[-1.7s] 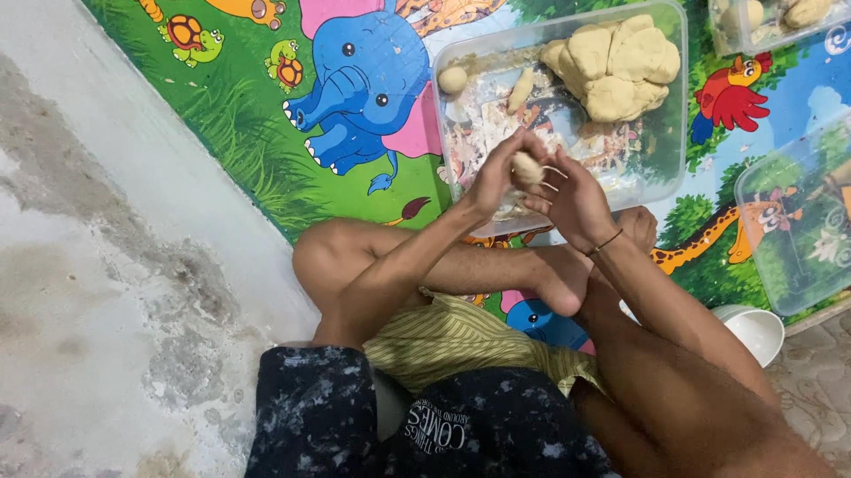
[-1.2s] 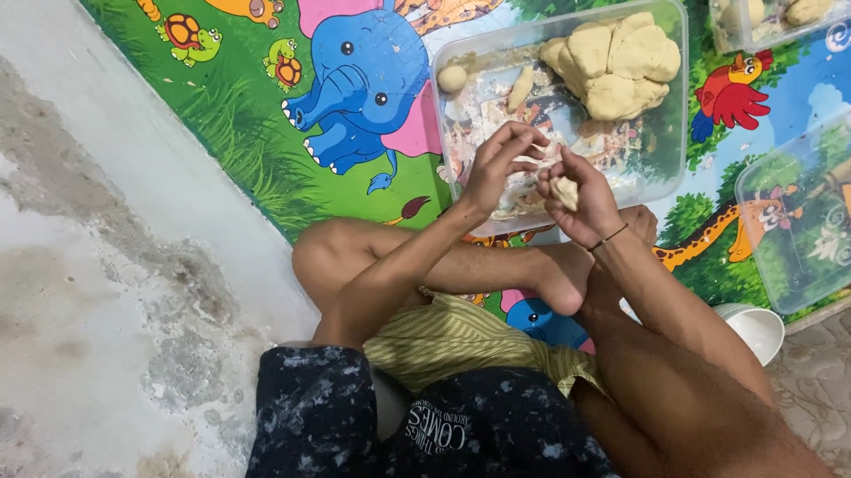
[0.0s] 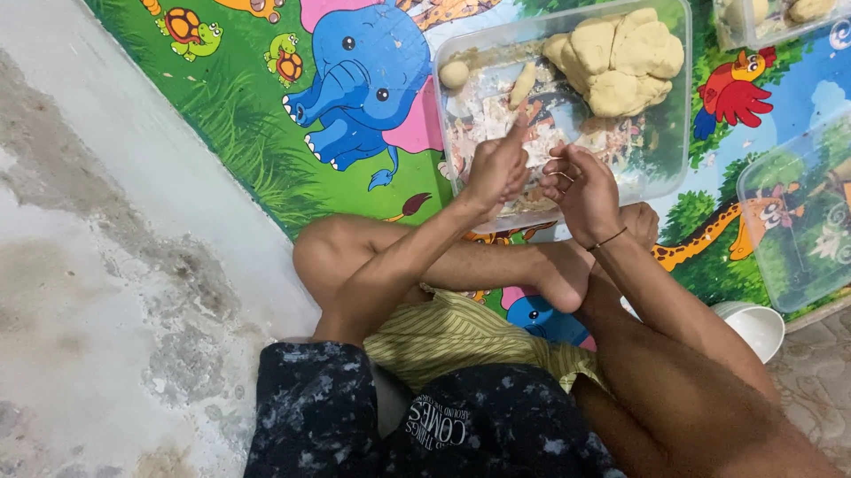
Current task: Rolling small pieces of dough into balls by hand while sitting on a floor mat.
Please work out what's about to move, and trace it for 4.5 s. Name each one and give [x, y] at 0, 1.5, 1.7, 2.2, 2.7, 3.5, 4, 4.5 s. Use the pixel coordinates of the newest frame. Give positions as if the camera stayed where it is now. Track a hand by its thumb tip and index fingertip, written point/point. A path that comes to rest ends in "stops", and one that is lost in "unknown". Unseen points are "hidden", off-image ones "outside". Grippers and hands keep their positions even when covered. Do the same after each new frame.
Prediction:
small lump of pale dough: hidden hidden [569, 185] [496, 161] hidden hidden [562, 169] [563, 173]
left hand: [518, 121]/[511, 175] [543, 143]/[546, 141] [542, 146]/[545, 141] [487, 115]/[505, 148] [500, 117]/[500, 161] [520, 123]/[534, 120] [515, 133]/[527, 132] [500, 115]/[495, 164]
right hand: [572, 148]/[552, 153] [571, 148]/[585, 194] [579, 136]/[567, 174] [580, 143]/[553, 137] [556, 153]/[542, 152] [580, 138]/[580, 180] [589, 135]/[558, 151] [572, 147]/[547, 149]

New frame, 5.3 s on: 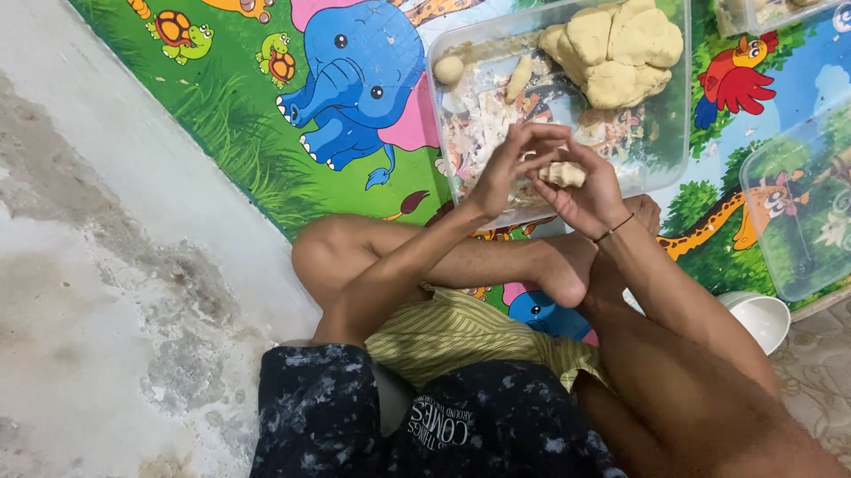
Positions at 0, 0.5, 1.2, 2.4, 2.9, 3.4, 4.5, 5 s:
small lump of pale dough: [564, 174] [540, 170] [505, 164] [572, 177] [578, 167] [501, 145] [511, 147] [510, 156]
elongated strip of dough: [519, 77] [519, 77] [519, 77] [519, 77] [519, 77] [519, 77] [542, 111] hidden
left hand: [512, 126]/[569, 131] [507, 113]/[541, 132] [501, 115]/[504, 159] [524, 119]/[543, 125] [533, 140]/[548, 144] [497, 116]/[516, 129] [492, 113]/[530, 126] [505, 113]/[531, 136]
right hand: [572, 139]/[550, 151] [584, 132]/[567, 175] [595, 135]/[552, 138] [582, 129]/[565, 166] [590, 130]/[580, 171] [548, 130]/[544, 114] [545, 113]/[546, 83] [522, 146]/[518, 117]

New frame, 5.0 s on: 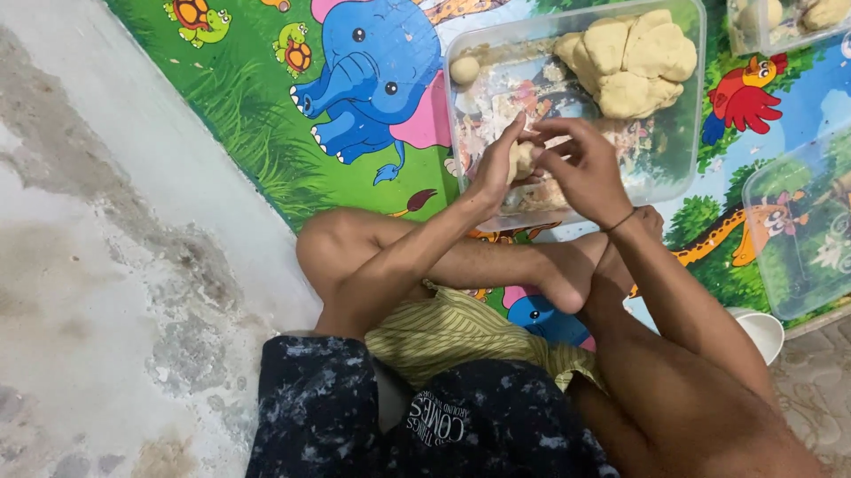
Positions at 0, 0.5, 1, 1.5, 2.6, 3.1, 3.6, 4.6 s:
small lump of pale dough: [521, 159] [537, 156] [554, 152] [570, 169] [565, 164] [600, 175] [572, 171] [510, 162]
left hand: [519, 117]/[542, 141] [532, 118]/[517, 168] [554, 142]/[567, 126] [579, 177]/[591, 144] [579, 176]/[571, 125] [583, 186]/[578, 125] [562, 162]/[561, 126] [507, 111]/[512, 149]
right hand: [534, 150]/[532, 121] [543, 163]/[540, 149] [575, 133]/[550, 142] [577, 155]/[564, 131] [581, 129]/[561, 145] [633, 115]/[621, 162] [594, 142]/[597, 175] [568, 143]/[537, 139]

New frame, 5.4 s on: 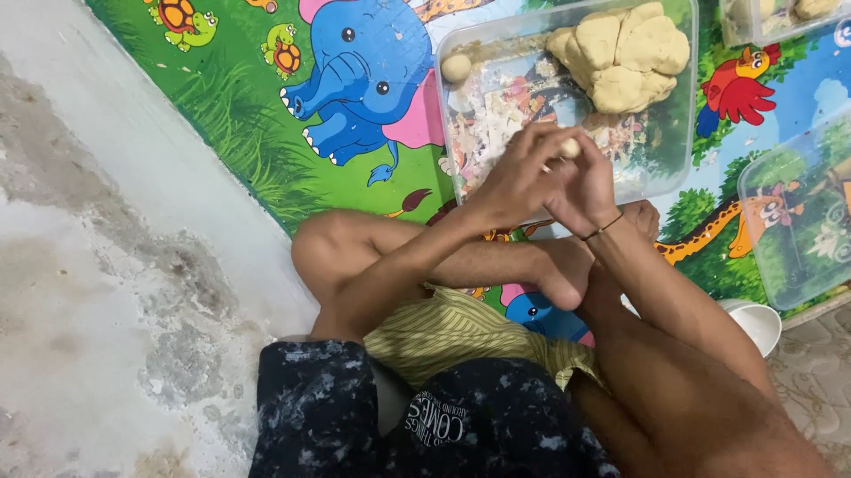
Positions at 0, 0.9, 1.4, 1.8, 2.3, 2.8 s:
small lump of pale dough: [566, 151] [573, 185] [524, 147] [499, 159] [534, 174] [565, 188]
left hand: [570, 169]/[576, 129] [541, 129]/[550, 119] [516, 124]/[533, 119] [492, 107]/[501, 148] [548, 147]/[552, 159] [517, 117]/[534, 122]
right hand: [574, 128]/[537, 130] [560, 143]/[575, 177] [573, 126]/[528, 130] [566, 135]/[540, 138] [553, 134]/[522, 148] [553, 143]/[565, 173]

